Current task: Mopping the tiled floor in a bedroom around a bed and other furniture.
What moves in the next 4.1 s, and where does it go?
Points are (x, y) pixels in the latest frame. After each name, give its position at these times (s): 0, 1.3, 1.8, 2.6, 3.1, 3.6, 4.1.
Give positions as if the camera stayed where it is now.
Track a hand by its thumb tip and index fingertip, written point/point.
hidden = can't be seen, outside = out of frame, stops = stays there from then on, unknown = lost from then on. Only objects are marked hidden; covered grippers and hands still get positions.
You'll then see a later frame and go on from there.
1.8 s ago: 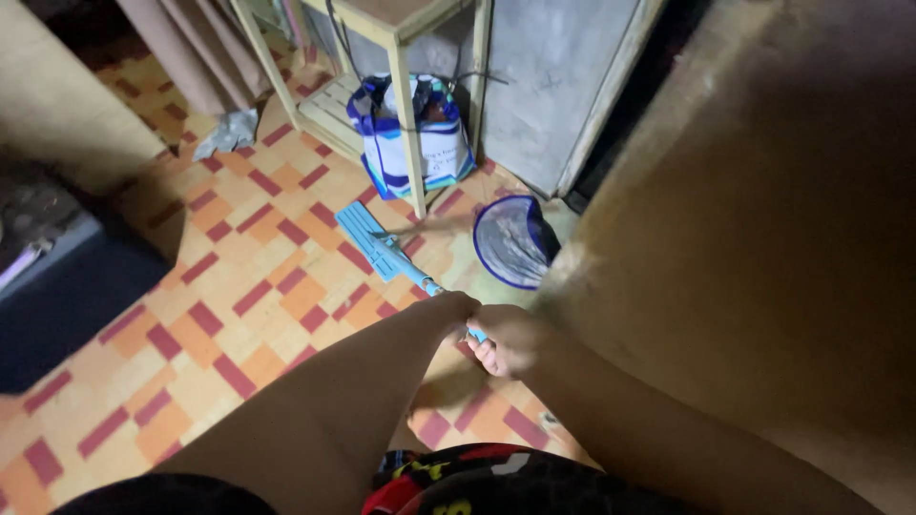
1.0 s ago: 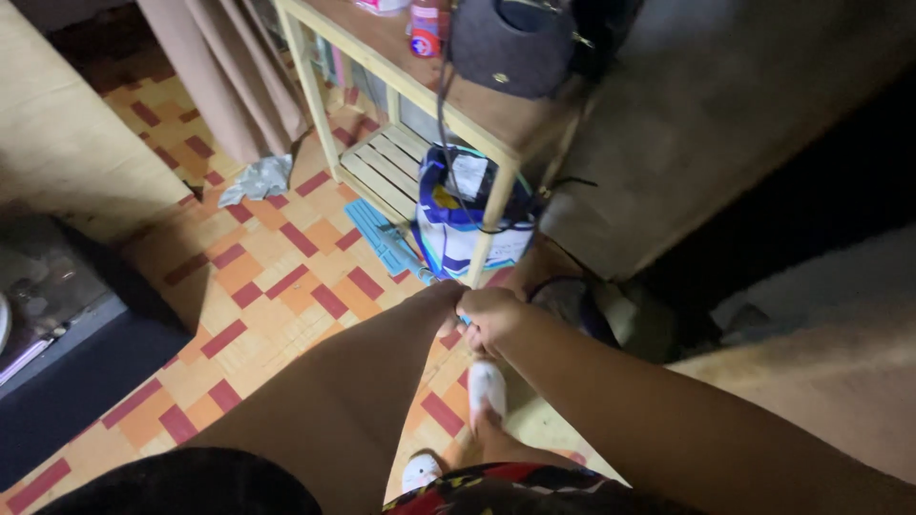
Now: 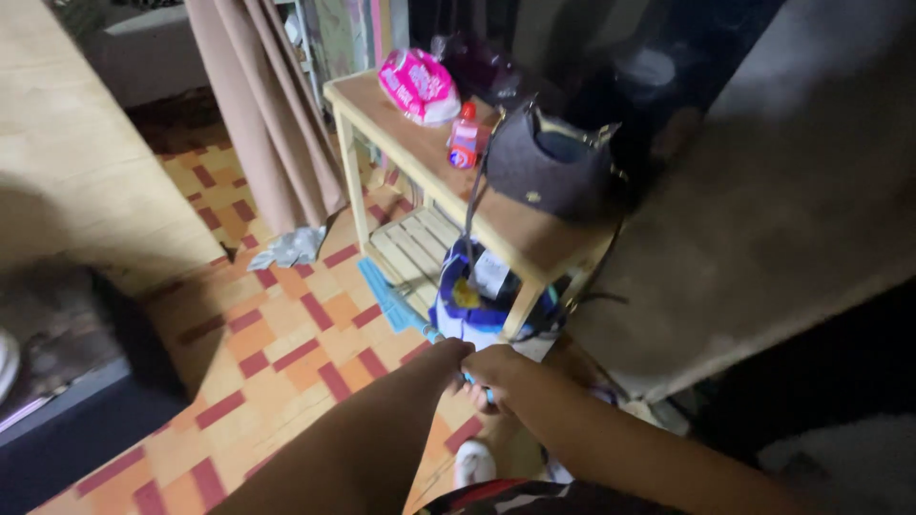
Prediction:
light blue flat mop: (409, 315) outside outside outside (340, 445) (316, 340) (312, 262)
left hand: (470, 350)/(469, 357) outside outside outside (420, 508)/(419, 469) (375, 417)/(358, 366) (378, 365)/(356, 347)
right hand: (462, 369)/(462, 376) outside outside outside (434, 491)/(434, 505) (384, 363)/(377, 374) (364, 269)/(366, 265)

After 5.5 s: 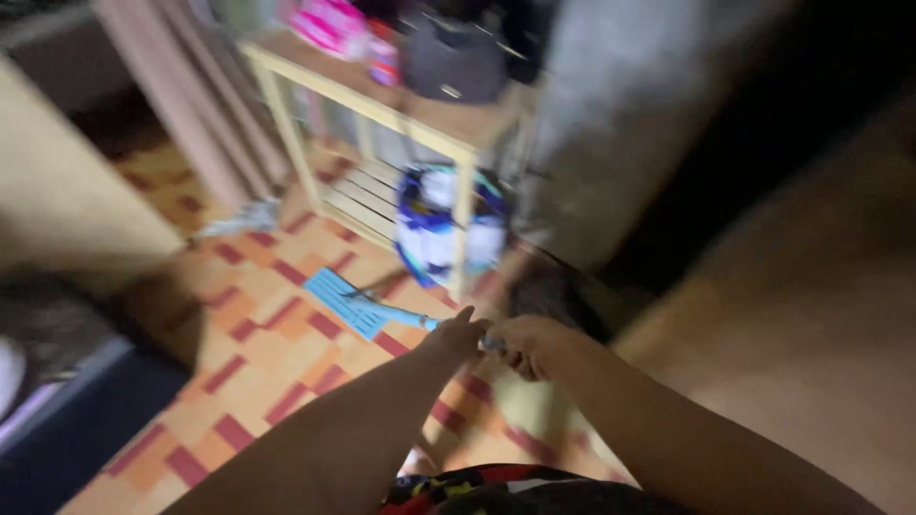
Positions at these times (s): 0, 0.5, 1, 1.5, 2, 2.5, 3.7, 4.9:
light blue flat mop: (394, 313) (459, 378) (375, 299) (288, 198) (244, 156) (208, 126) (423, 306) (296, 175)
left hand: (483, 351)/(493, 319) (552, 437)/(551, 429) (443, 350)/(455, 337) (350, 244)/(351, 243) (289, 210)/(288, 181) (196, 267)/(191, 261) (591, 395)/(579, 378) (365, 224)/(366, 219)
right hand: (489, 326)/(499, 345) (558, 424)/(556, 427) (437, 331)/(434, 342) (337, 219)/(340, 225) (276, 195)/(281, 203) (161, 221)/(175, 225) (582, 360)/(604, 374) (351, 206)/(355, 208)

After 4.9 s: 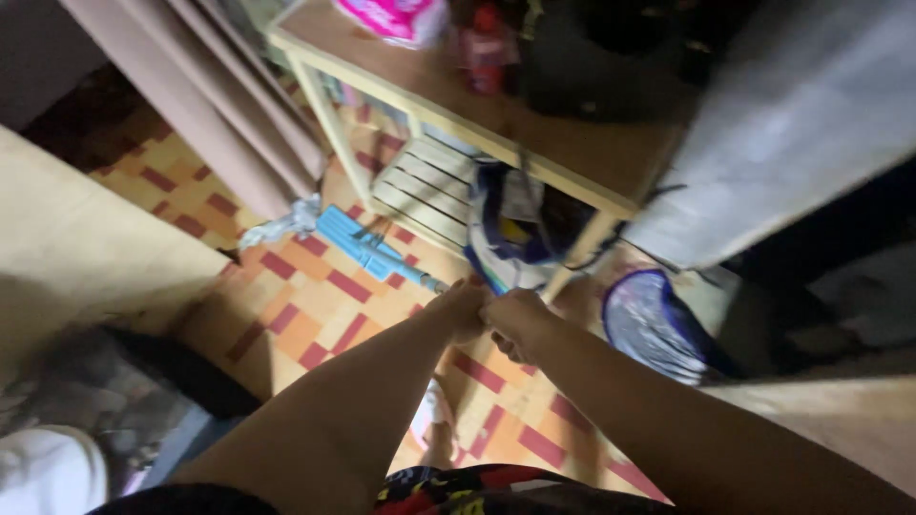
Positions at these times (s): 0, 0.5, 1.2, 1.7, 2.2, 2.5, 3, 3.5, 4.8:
light blue flat mop: (398, 266) (319, 201) (512, 381) (598, 480) (471, 376) (391, 315) (297, 236) (286, 226) outside
crumpled grey rag: (283, 225) (222, 195) (256, 216) stops
left hand: (496, 326)/(490, 310) (368, 275)/(345, 224) (650, 441)/(643, 390) outside (586, 442)/(576, 419) (468, 358)/(468, 347) (337, 327)/(324, 285) (245, 378)/(226, 343) outside
right hand: (482, 314)/(491, 321) (364, 229)/(366, 232) (639, 428)/(644, 433) outside (584, 441)/(598, 450) (463, 370)/(472, 376) (350, 269)/(352, 272) (302, 224)/(306, 222) outside

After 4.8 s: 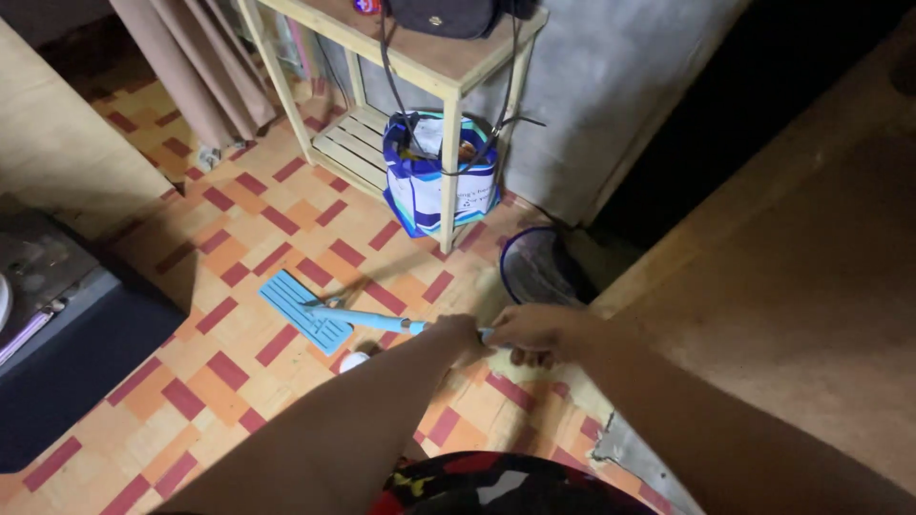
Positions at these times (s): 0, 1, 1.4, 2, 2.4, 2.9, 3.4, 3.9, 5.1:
light blue flat mop: (366, 320) (154, 193) (106, 152) (219, 224) (392, 295) (399, 282) (329, 199) (237, 128) (281, 177)
left hand: (496, 356)/(473, 347) (248, 231)/(251, 224) (199, 169)/(200, 157) (315, 241)/(320, 236) (507, 343)/(498, 338) (499, 337)/(491, 329) (425, 242)/(421, 237) (316, 193)/(316, 188) (358, 225)/(361, 215)
right hand: (486, 340)/(492, 343) (213, 204)/(224, 212) (157, 138)/(166, 141) (307, 229)/(317, 237) (521, 328)/(516, 329) (516, 321)/(521, 308) (422, 204)/(434, 201) (296, 141)/(297, 151) (349, 196)/(359, 198)

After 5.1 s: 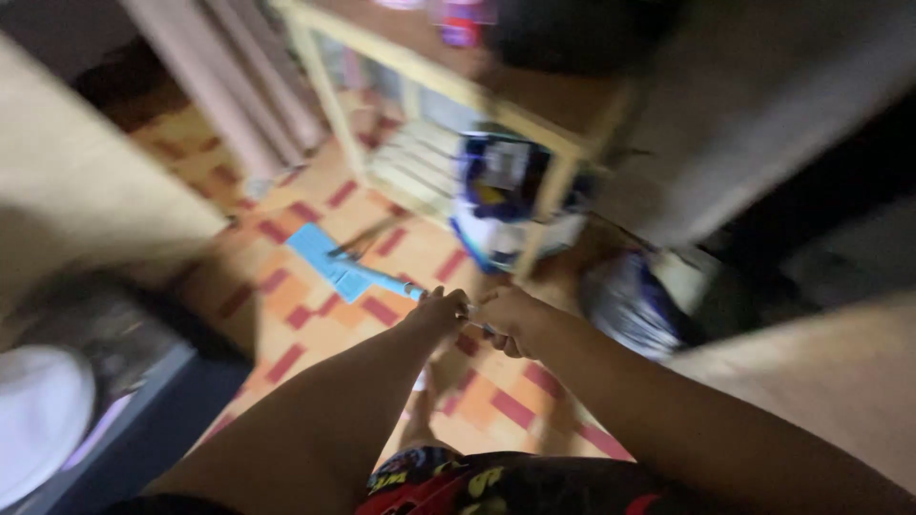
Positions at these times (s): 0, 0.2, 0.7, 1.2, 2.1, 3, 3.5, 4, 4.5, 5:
light blue flat mop: (378, 279) (472, 326) (529, 375) (492, 335) (366, 185) (289, 135) (407, 219) (571, 349) (520, 317) (450, 211)
left hand: (465, 322)/(465, 308) (559, 378)/(570, 370) (628, 444)/(609, 421) (567, 392)/(553, 376) (433, 240)/(428, 220) (335, 189)/(335, 160) (501, 248)/(490, 244) (690, 431)/(670, 417) (575, 383)/(582, 379) (532, 260)/(530, 256)
right hand: (469, 311)/(476, 305) (613, 376)/(614, 385) (669, 451)/(667, 453) (591, 391)/(598, 401) (425, 215)/(427, 215) (335, 171)/(333, 177) (490, 248)/(504, 249) (756, 446)/(748, 430) (607, 392)/(598, 385) (519, 245)/(521, 243)

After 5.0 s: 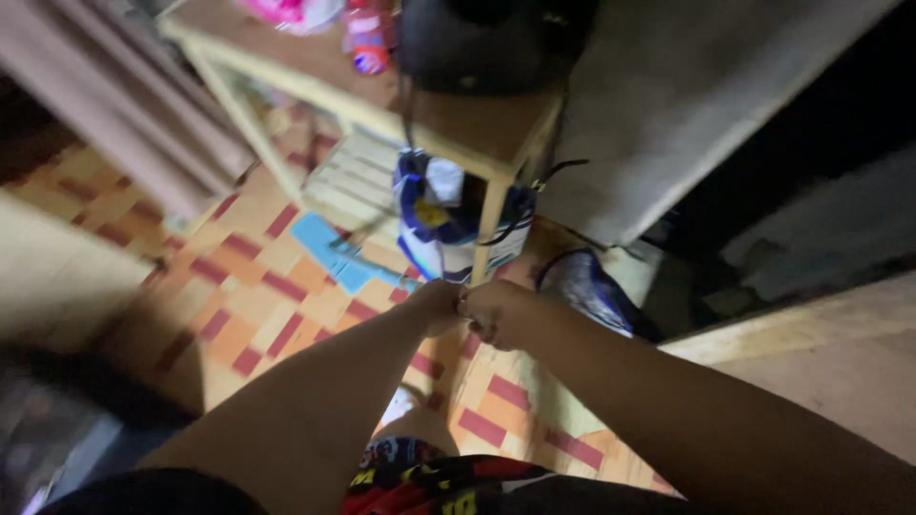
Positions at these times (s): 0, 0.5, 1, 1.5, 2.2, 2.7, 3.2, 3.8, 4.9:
light blue flat mop: (379, 273) (393, 274) (583, 417) outside (544, 425) (306, 394) (153, 427) outside outside
left hand: (474, 316)/(472, 309) (484, 334)/(475, 324) (693, 441)/(676, 427) outside (688, 414)/(666, 392) (452, 371)/(443, 355) (261, 447)/(241, 398) outside outside
right hand: (458, 303)/(460, 301) (482, 315)/(492, 333) (738, 454)/(755, 467) outside (727, 436)/(714, 423) (440, 384)/(446, 374) (230, 421)/(243, 419) outside outside

